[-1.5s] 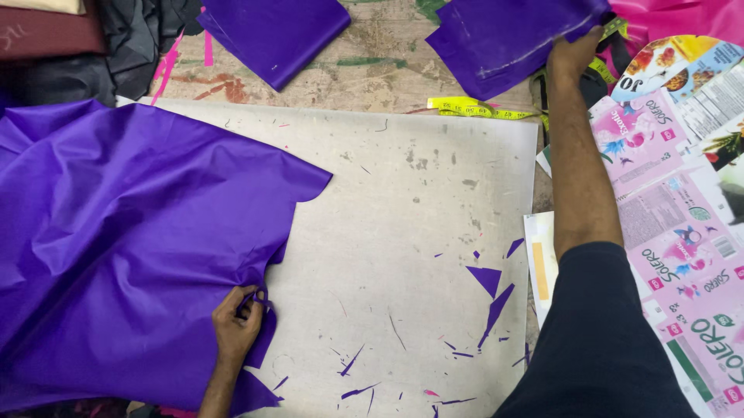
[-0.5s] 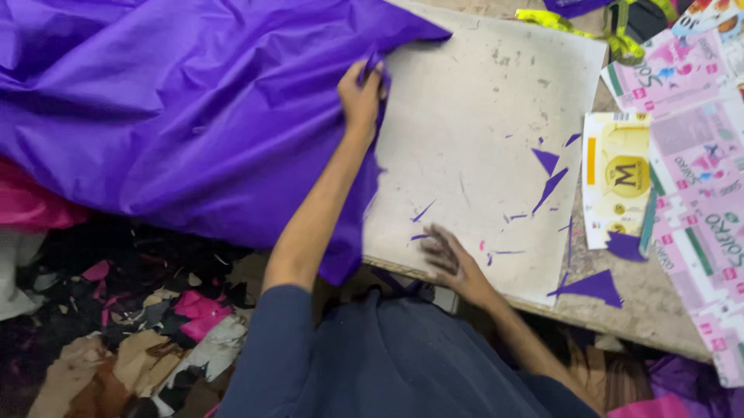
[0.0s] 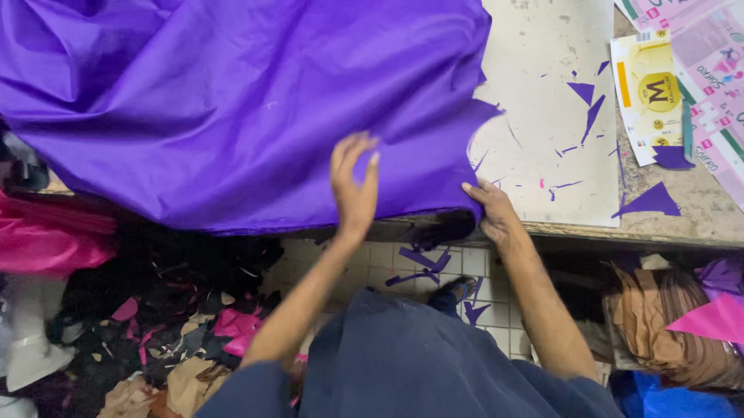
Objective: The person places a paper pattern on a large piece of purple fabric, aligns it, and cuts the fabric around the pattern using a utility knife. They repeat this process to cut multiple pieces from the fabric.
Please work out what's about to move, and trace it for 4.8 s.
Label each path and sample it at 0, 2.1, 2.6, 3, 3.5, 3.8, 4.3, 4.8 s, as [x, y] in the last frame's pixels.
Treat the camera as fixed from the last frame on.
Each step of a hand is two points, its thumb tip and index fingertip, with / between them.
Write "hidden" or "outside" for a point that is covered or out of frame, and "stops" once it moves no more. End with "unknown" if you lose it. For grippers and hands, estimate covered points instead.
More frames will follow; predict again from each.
large purple fabric sheet: [256, 104] hidden outside [298, 44] [320, 70] [335, 78] [363, 62] [363, 64]

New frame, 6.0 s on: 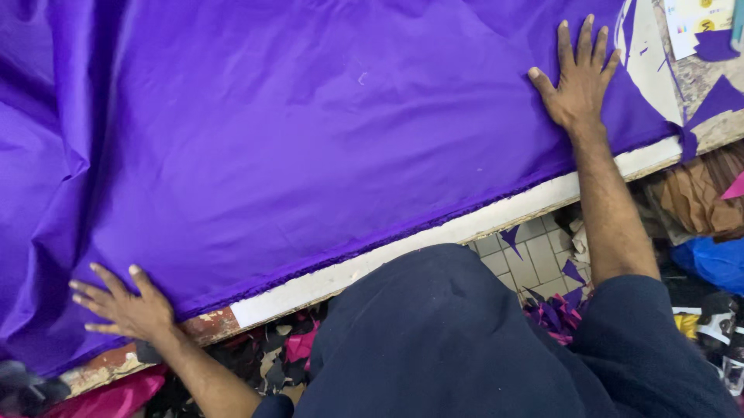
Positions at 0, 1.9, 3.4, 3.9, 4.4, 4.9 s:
large purple fabric sheet: [302, 134] [298, 78] [314, 132] [311, 113] [371, 75] [381, 70]
right hand: [524, 71]/[565, 22] [431, 184]/[447, 133] [480, 169]/[477, 131] [489, 169]/[490, 127] [599, 170]/[601, 144] [672, 125]/[673, 108]

